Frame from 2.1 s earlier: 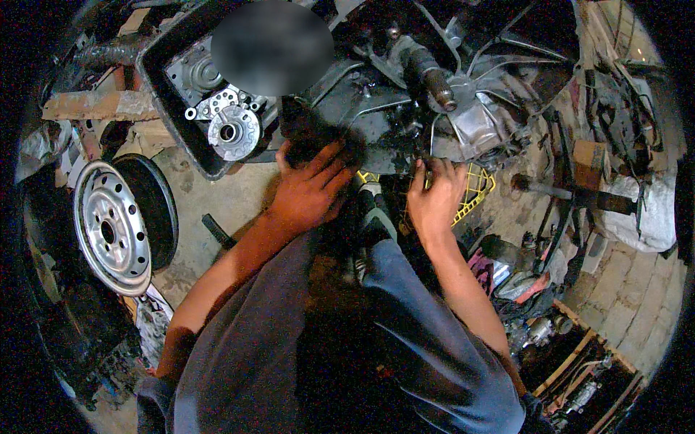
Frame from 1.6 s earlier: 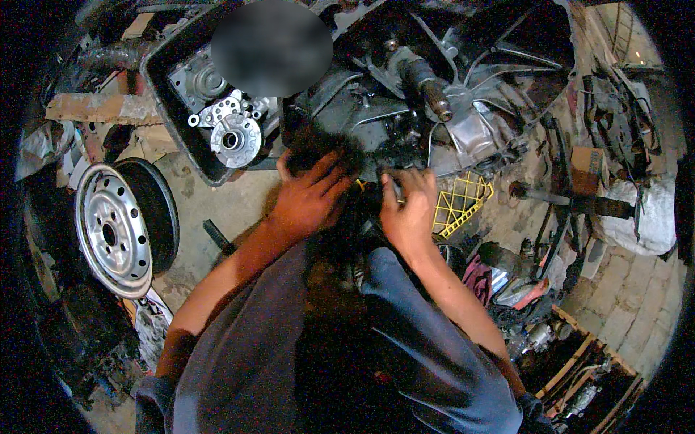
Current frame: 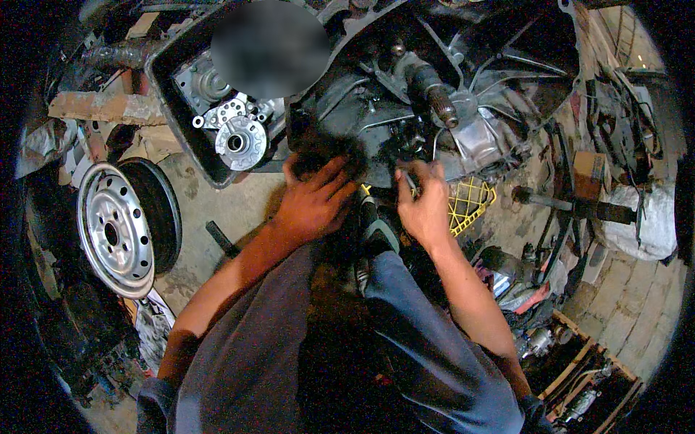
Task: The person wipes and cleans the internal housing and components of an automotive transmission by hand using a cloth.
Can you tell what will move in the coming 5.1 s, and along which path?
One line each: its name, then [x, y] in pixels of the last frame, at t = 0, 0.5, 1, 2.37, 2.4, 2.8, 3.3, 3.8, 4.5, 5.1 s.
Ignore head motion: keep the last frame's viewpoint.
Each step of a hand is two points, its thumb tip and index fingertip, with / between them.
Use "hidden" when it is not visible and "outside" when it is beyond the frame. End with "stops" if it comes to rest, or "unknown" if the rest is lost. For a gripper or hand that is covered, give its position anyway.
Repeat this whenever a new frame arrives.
small thin metal scraper: [410, 182] [423, 192] [434, 187] hidden hidden [391, 189] [385, 190] [397, 178] [404, 190] [429, 183]
right hand: [405, 172]/[407, 165] [413, 180]/[417, 177] [423, 174]/[427, 173] [417, 193]/[418, 183] [410, 196]/[411, 185] [398, 191]/[401, 188] [392, 189]/[396, 187] [396, 182]/[398, 173] [407, 185]/[411, 181] [422, 190]/[424, 184]

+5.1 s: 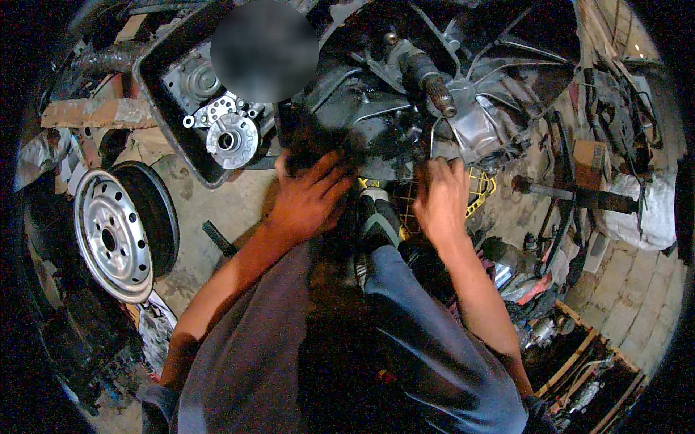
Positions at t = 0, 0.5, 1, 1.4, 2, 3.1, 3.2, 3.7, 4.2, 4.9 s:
maroon cloth rag: [483, 274] [483, 274] [483, 274] [483, 274] [483, 274] [515, 357] [539, 397] hidden [537, 308] [393, 175]
small thin metal scraper: [427, 176] [400, 183] [458, 193] [491, 213] [502, 236] hidden hidden hidden hidden hidden
left hand: [336, 208]/[350, 178] [335, 207]/[350, 178] [336, 203]/[347, 178] [339, 191]/[346, 176] [325, 203]/[341, 189] [515, 308]/[560, 282] [530, 323]/[577, 296] unknown
right hand: [420, 183]/[422, 177] [411, 190]/[411, 176] [442, 181]/[447, 175] [486, 196]/[481, 200] [510, 234]/[504, 221] [532, 331]/[532, 322] [563, 353]/[566, 342] unknown

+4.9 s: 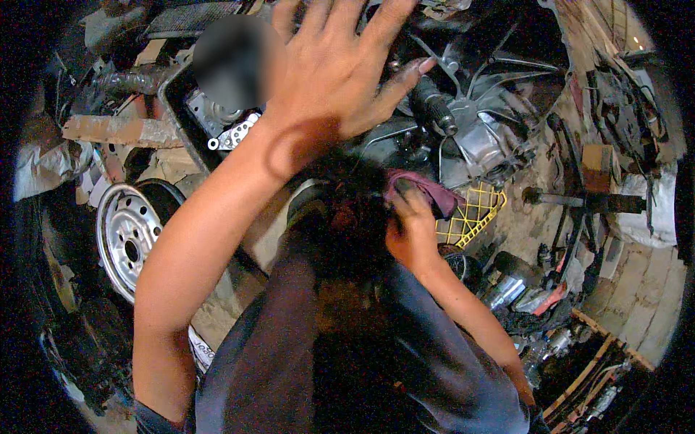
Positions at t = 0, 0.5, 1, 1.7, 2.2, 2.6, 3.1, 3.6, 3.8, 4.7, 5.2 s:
maroon cloth rag: [404, 193] [394, 200] [398, 203] [394, 186] [390, 195] [394, 194] [398, 201] [399, 202] [393, 190] [387, 198] [391, 191]
left hand: [402, 43]/outside [407, 63]/outside [405, 66]/outside [400, 68]/outside [402, 62]/outside [401, 66]/outside [401, 62]/outside [402, 65]/outside [399, 63]/outside stops
right hand: [391, 216]/[390, 186] [377, 219]/[400, 196] [375, 209]/[406, 202] [370, 206]/[396, 165] [373, 209]/[403, 176] [371, 216]/[398, 183] [386, 206]/[409, 175] [382, 209]/[414, 177] [369, 208]/[396, 176] [361, 216]/[364, 180] [370, 216]/[377, 187]

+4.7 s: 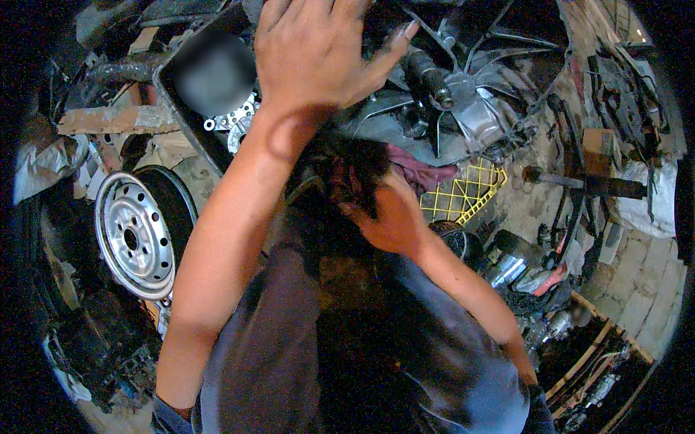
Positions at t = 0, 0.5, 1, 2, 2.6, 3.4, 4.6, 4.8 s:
left hand: [397, 25]/outside [393, 29]/outside [396, 29]/outside [397, 30]/outside [391, 36]/outside [396, 37]/outside [391, 40]/outside [388, 40]/outside
right hand: [360, 190]/[363, 154] [370, 190]/[376, 162] [372, 185]/[388, 162] [357, 178]/[355, 151] [365, 180]/[395, 135] [384, 157]/[412, 136] [379, 147]/[404, 128] [386, 146]/[404, 128]

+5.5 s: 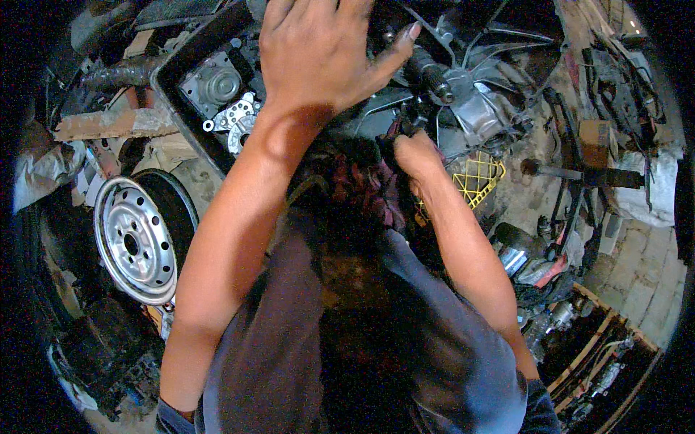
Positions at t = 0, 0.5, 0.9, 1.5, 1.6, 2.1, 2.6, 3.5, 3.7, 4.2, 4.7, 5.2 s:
maroon cloth rag: [382, 176] [384, 168] [388, 161] [393, 165] [388, 168] [390, 172] [390, 175] [399, 163] [396, 163] [395, 167] [394, 166] [407, 164]
right hand: [394, 140]/[388, 127] [383, 156]/[408, 130] [364, 175]/[381, 128] [382, 185]/[382, 170] [381, 190]/[382, 172] [386, 163]/[421, 133] [380, 172]/[417, 138] [378, 174]/[409, 135] [375, 174]/[413, 128] [371, 142]/[425, 115] [383, 148]/[418, 116] [386, 168]/[398, 118]

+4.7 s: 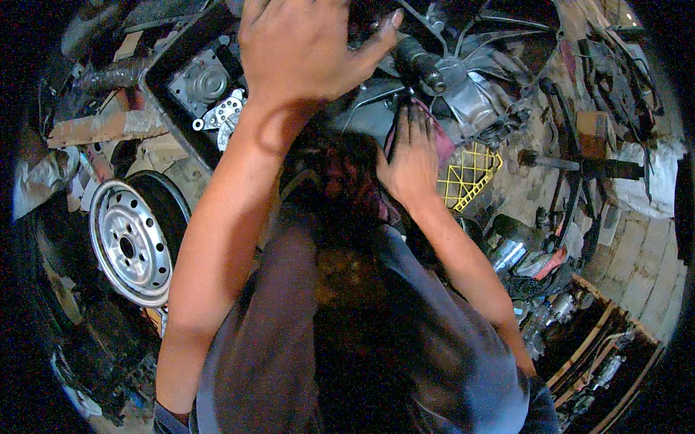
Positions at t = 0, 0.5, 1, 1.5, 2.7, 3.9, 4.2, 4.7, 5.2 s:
maroon cloth rag: [387, 158] [400, 156] [394, 160] [387, 157] [420, 174] [423, 139] [412, 129] [409, 141] [398, 140]
left hand: [381, 19]/outside [374, 14]/outside [377, 19]/outside [374, 19]/outside [399, 73]/[402, 3] [385, 156]/[392, 124] [375, 145]/[391, 117] [380, 144]/[388, 112] [387, 155]/[387, 115]
right hand: [375, 141]/[410, 107] [379, 160]/[390, 110] [411, 151]/[425, 118] [373, 176]/[373, 141] [460, 158]/[455, 146] [402, 152]/[405, 127] [384, 156]/[400, 107] [384, 182]/[392, 153] [388, 157]/[415, 120]

